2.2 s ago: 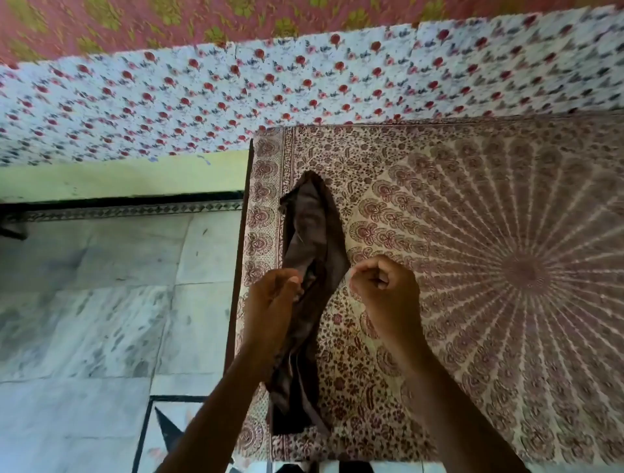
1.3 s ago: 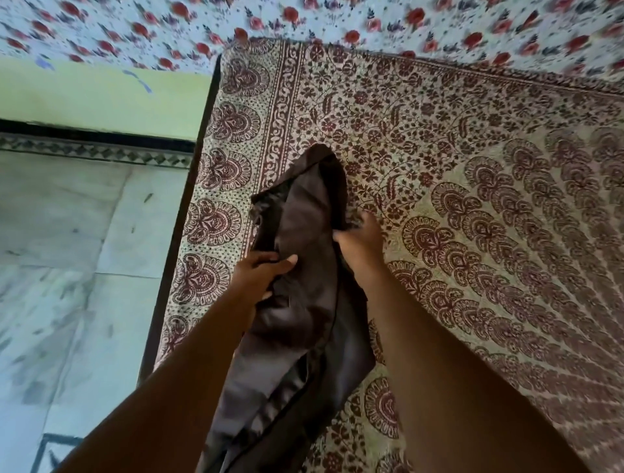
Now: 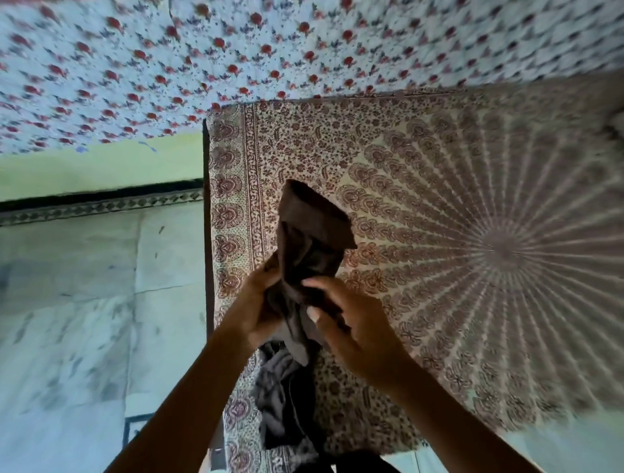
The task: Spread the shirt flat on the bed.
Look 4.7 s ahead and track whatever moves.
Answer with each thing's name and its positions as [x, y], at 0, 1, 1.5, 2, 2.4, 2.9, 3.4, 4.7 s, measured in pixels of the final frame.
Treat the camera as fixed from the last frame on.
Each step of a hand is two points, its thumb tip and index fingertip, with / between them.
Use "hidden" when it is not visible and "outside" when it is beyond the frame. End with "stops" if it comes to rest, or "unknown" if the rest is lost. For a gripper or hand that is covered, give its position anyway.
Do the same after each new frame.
dark brown long-sleeved shirt: [297, 312] outside outside outside outside outside outside [487, 247]
left hand: [301, 273]/[314, 256] outside unknown
right hand: [313, 302]/[302, 278] outside outside unknown

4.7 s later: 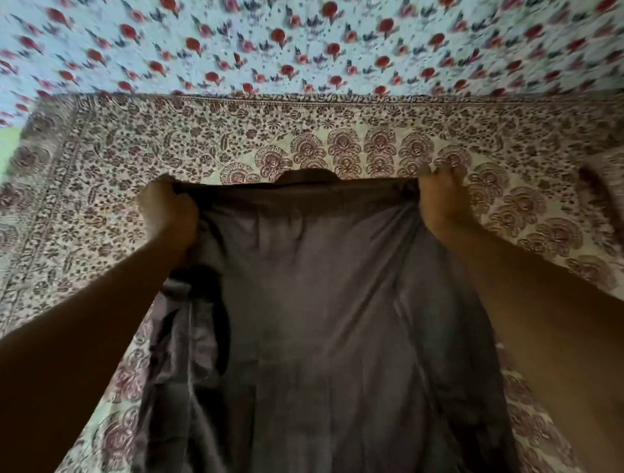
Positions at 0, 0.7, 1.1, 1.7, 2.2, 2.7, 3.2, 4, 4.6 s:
dark brown long-sleeved shirt: [312, 351] [305, 326] [303, 332] [307, 349] [308, 356] [306, 352] [306, 358] [307, 350] [307, 350]
left hand: [178, 204]/[182, 192] [256, 318]/[243, 289] [256, 424]/[236, 386] outside outside outside outside outside/[252, 468] outside/[273, 468]
right hand: [438, 189]/[432, 172] [364, 300]/[377, 272] [363, 421]/[374, 382] outside outside outside outside outside outside

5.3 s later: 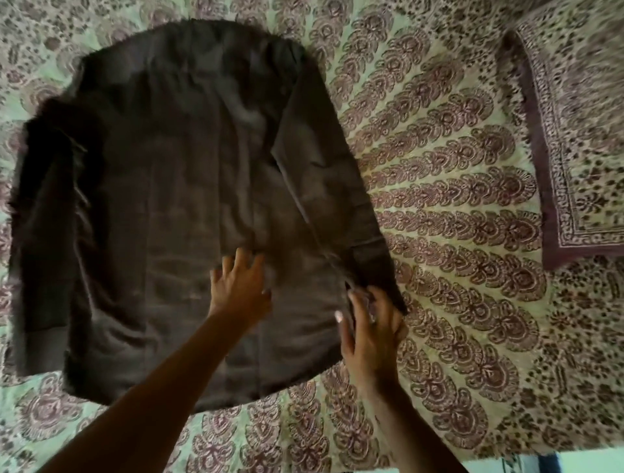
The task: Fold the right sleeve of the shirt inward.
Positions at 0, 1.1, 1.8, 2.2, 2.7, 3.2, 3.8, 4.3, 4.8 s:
dark brown long-sleeved shirt: [195, 215] [195, 199] [231, 177] [268, 159] [207, 212] stops
left hand: [270, 295]/[260, 258] [303, 254]/[278, 186] [356, 163]/[340, 130] [402, 125]/[380, 96] [381, 102]/[370, 96] [367, 112]/[350, 85] [430, 121]/[408, 83] [384, 99]/[393, 86] [325, 208]/[316, 179]
right hand: [342, 316]/[352, 296] [428, 213]/[437, 208] [517, 123]/[530, 123] [521, 93]/[543, 83] [474, 113]/[474, 85] [381, 112]/[383, 91] [474, 133]/[482, 104] [412, 120]/[411, 95] [296, 122]/[290, 91]

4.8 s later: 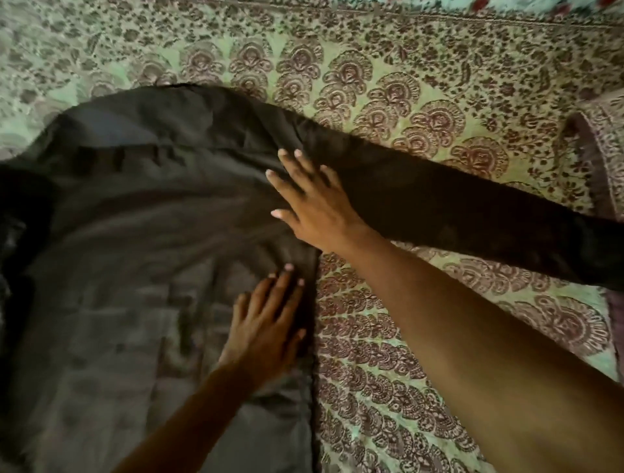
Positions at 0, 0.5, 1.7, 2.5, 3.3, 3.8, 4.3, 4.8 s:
left hand: [301, 328]/[296, 284] [263, 326]/[249, 271] outside outside outside outside stops
right hand: [278, 212]/[276, 173] [306, 330]/[294, 285] [225, 407]/[240, 353] outside outside outside outside outside

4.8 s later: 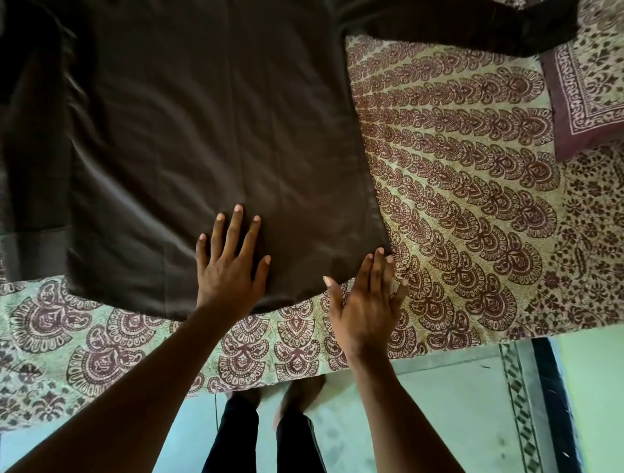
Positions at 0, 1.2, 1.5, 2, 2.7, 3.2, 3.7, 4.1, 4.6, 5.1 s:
left hand: [265, 257]/[252, 220] [320, 314]/[327, 287] [219, 243]/[195, 212] [156, 289]/[130, 271] [66, 296]/[52, 269] [112, 249]/[90, 209] [62, 208]/[44, 183] [57, 165]/[41, 133] [61, 212]/[51, 179] [48, 156]/[45, 122]
right hand: [336, 275]/[376, 259] [323, 228]/[333, 188] [346, 293]/[341, 258] [215, 240]/[226, 199] [132, 296]/[138, 247] [207, 242]/[227, 198] [163, 197]/[179, 153] [110, 320]/[87, 281] [117, 307]/[99, 266] [99, 273]/[85, 235]

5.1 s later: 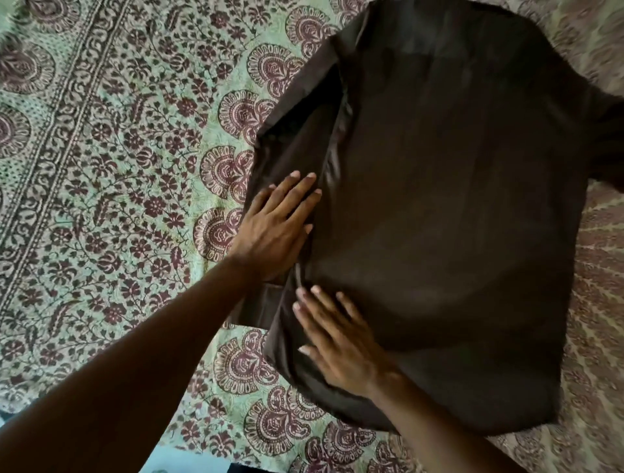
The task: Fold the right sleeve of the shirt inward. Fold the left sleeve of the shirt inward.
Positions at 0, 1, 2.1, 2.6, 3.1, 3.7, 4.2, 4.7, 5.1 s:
dark brown long-sleeved shirt: [449, 215] [449, 215] [449, 215] [441, 217] [439, 217] [443, 224] [432, 213] [423, 176] [383, 121]
left hand: [306, 224]/[313, 191] [296, 189]/[293, 152] [287, 191]/[277, 152] [244, 214]/[245, 175] [194, 224]/[250, 202] [200, 202]/[206, 197] [128, 91]/[122, 93] [71, 15]/[58, 15] outside
right hand: [304, 343]/[301, 300] [361, 107]/[394, 93] [345, 221]/[385, 213] [279, 290]/[313, 269] [272, 113]/[275, 148] [324, 152]/[292, 149] [288, 130]/[280, 127] [278, 99]/[272, 92] [213, 50]/[225, 61]

